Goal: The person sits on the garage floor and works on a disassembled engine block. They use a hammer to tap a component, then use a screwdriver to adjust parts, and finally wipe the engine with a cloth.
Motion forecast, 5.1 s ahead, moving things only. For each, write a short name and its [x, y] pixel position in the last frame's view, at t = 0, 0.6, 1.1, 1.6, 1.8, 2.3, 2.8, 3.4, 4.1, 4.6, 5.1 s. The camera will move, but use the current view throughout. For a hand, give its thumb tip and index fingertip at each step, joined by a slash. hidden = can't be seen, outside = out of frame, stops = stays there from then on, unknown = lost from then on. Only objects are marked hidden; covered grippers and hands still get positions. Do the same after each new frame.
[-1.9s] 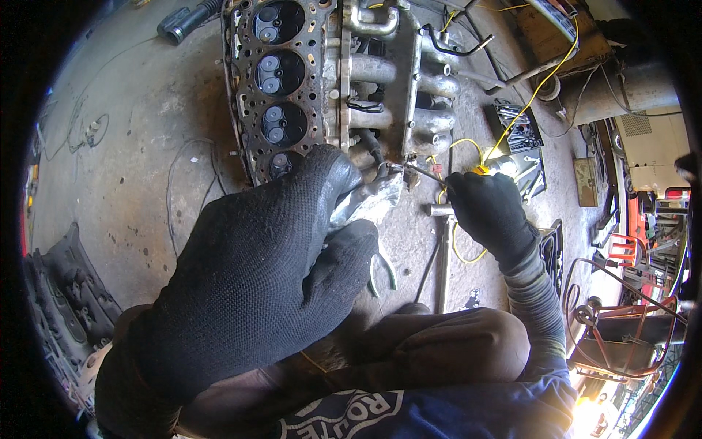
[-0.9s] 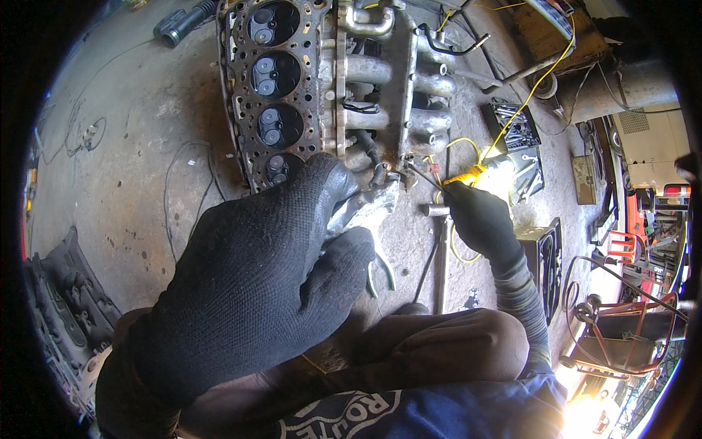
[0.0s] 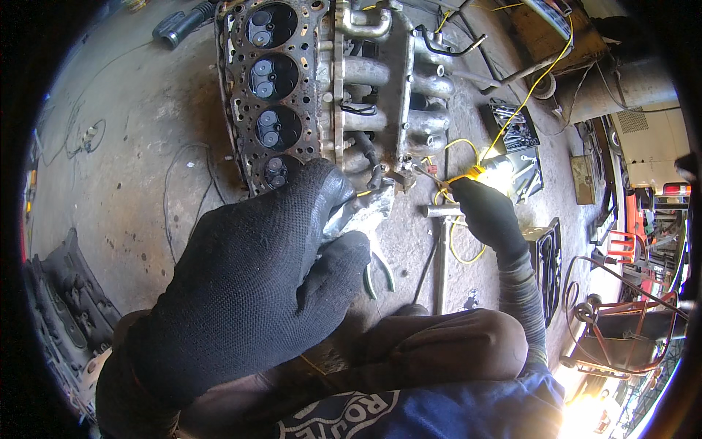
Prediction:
crumpled silver sealant tube: [360, 216] [353, 200] [330, 175] [308, 152] [302, 143] [312, 145] [308, 151] [291, 109] [305, 112] [317, 111] [332, 105]
flathead screwdriver with dark handle: [445, 189] [445, 192] [431, 203] [409, 203] [404, 206] [399, 200] [407, 205] [438, 200] [428, 199] [432, 198] [451, 171]
left hand: [338, 250]/[336, 200] [331, 237]/[323, 192] [322, 205]/[301, 131] [299, 149]/[313, 129] [304, 144]/[316, 124] [314, 149]/[324, 135] [304, 156]/[309, 136] [270, 115]/[272, 106] [286, 126]/[288, 118] [294, 138]/[293, 124] [309, 146]/[299, 116]
right hand: [461, 199]/[454, 189] [457, 205]/[455, 198] [437, 222]/[435, 213] [422, 221]/[414, 217] [419, 221]/[413, 220] [415, 218]/[412, 216] [425, 218]/[413, 223] [441, 219]/[441, 205] [431, 211]/[433, 205] [437, 219]/[438, 211] [469, 173]/[460, 169]

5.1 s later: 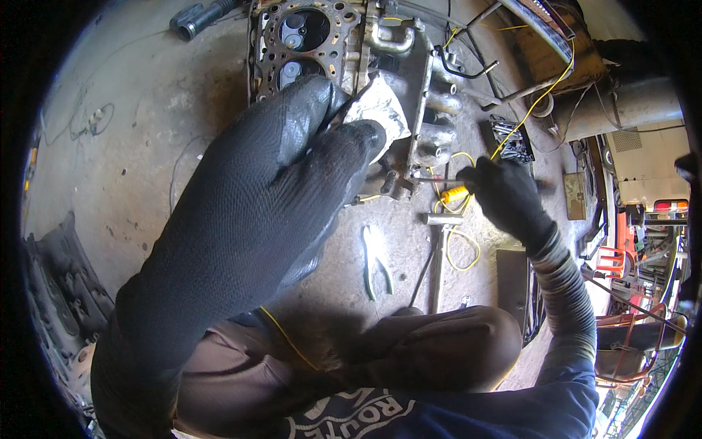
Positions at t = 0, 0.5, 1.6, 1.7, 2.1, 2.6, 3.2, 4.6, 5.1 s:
crumpled silver sealant tube: [375, 113] [380, 107] [392, 115] [394, 116] [397, 120] [408, 128] [410, 131] [415, 135] [414, 136]
flathead screwdriver with dark handle: [455, 181] [455, 136] [457, 111] [457, 110] [456, 111] [456, 112] [460, 111] [464, 115] [465, 115]
left hand: [360, 146]/[338, 119] [362, 143]/[348, 94] [375, 149]/[363, 118] [381, 146]/[369, 116] [390, 151]/[366, 107] [387, 166]/[351, 122] [395, 178]/[354, 128] [397, 185]/[366, 137] [393, 186]/[363, 136]
right hand: [472, 184]/[464, 180] [455, 143]/[449, 145] [449, 128]/[448, 132] [448, 128]/[448, 130] [439, 134]/[440, 133] [441, 133]/[440, 134] [440, 135]/[441, 135] [447, 141]/[442, 142] [448, 137]/[445, 138]

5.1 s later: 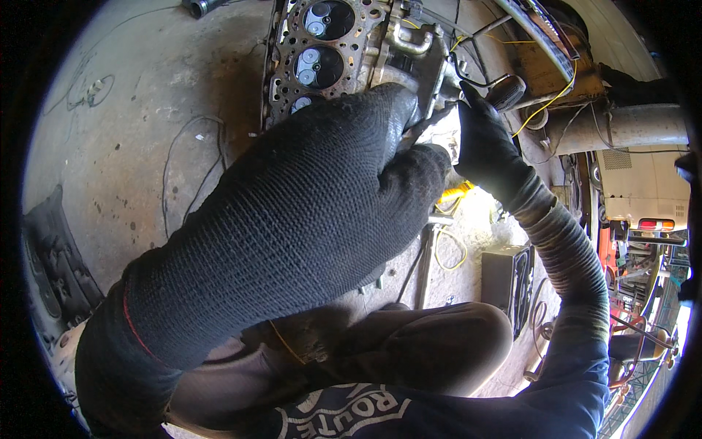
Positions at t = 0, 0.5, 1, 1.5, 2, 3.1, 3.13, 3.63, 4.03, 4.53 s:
crumpled silver sealant tube: [440, 133] [442, 135] [444, 138] [444, 139] [442, 138] [435, 150] [434, 150] [435, 143] [419, 145] [340, 149]
flathead screwdriver with dark handle: [472, 121] [473, 120] [473, 121] [473, 116] [464, 106] [463, 110] [463, 111] [467, 109] [472, 145] [446, 187]
left hand: [420, 175]/[387, 127] [419, 174]/[389, 130] [420, 172]/[389, 132] [415, 171]/[392, 137] [417, 171]/[393, 140] [406, 179]/[384, 138] [407, 177]/[385, 137] [414, 173]/[397, 134] [405, 168]/[394, 144] [342, 143]/[339, 145]
right hand: [453, 139]/[450, 140] [451, 139]/[446, 140] [453, 139]/[450, 142] [450, 138]/[446, 137] [451, 125]/[420, 87] [446, 124]/[439, 114] [447, 122]/[439, 111] [460, 125]/[446, 111] [462, 151]/[461, 148] [451, 197]/[447, 188]

